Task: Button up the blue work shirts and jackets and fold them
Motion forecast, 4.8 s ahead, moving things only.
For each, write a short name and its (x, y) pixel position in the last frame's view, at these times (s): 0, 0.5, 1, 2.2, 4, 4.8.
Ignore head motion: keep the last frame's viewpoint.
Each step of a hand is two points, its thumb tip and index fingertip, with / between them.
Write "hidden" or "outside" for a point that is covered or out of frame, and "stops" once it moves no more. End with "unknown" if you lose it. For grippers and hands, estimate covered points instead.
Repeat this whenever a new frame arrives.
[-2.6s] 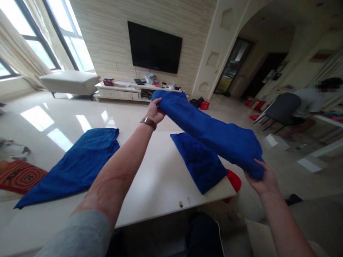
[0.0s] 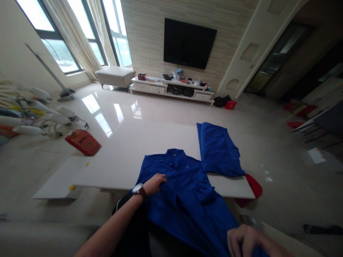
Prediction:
blue work jacket with yellow reflective stripes: (185, 193) (161, 174) (163, 64) (162, 156) (162, 155) (165, 154)
left hand: (161, 187)/(165, 188) (99, 154)/(102, 153) (73, 54)/(73, 64) (165, 170)/(168, 170) (174, 159)/(174, 161) (172, 156)/(169, 160)

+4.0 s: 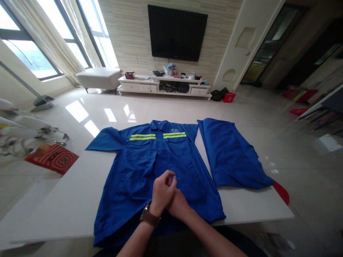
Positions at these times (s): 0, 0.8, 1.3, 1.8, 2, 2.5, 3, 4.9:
left hand: (174, 177)/(175, 180) (172, 173)/(168, 178) (171, 177)/(167, 179) (170, 181)/(170, 180) (169, 182)/(168, 184) (169, 182)/(168, 184) (169, 182)/(169, 183) (103, 185)/(109, 184)

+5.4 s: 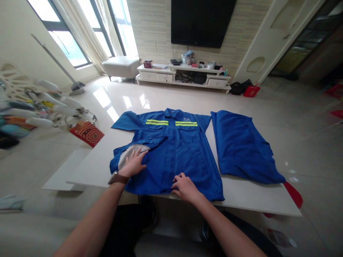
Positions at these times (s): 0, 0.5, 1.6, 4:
blue work jacket with yellow reflective stripes: (171, 150) (171, 158) (165, 158) (162, 157)
left hand: (144, 166)/(147, 153) (149, 171)/(145, 168) (189, 173)/(192, 174) (195, 189)/(198, 184)
right hand: (173, 193)/(172, 190) (247, 158)/(249, 161) (169, 123)/(170, 121) (182, 151)/(180, 149)

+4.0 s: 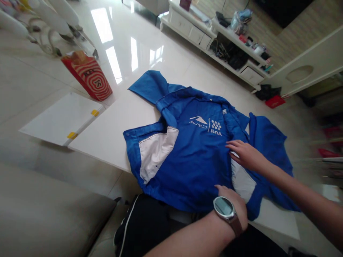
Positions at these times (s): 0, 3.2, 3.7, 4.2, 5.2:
blue work jacket with yellow reflective stripes: (193, 148) (227, 147) (220, 144) (231, 151) (218, 149)
left hand: (239, 205)/(235, 197) (206, 168)/(210, 161) (202, 172)/(203, 159) (167, 124)/(155, 111) (194, 177)/(190, 177)
right hand: (229, 155)/(223, 151) (261, 173)/(257, 168) (282, 171)/(280, 171) (298, 186)/(305, 189) (242, 183)/(239, 180)

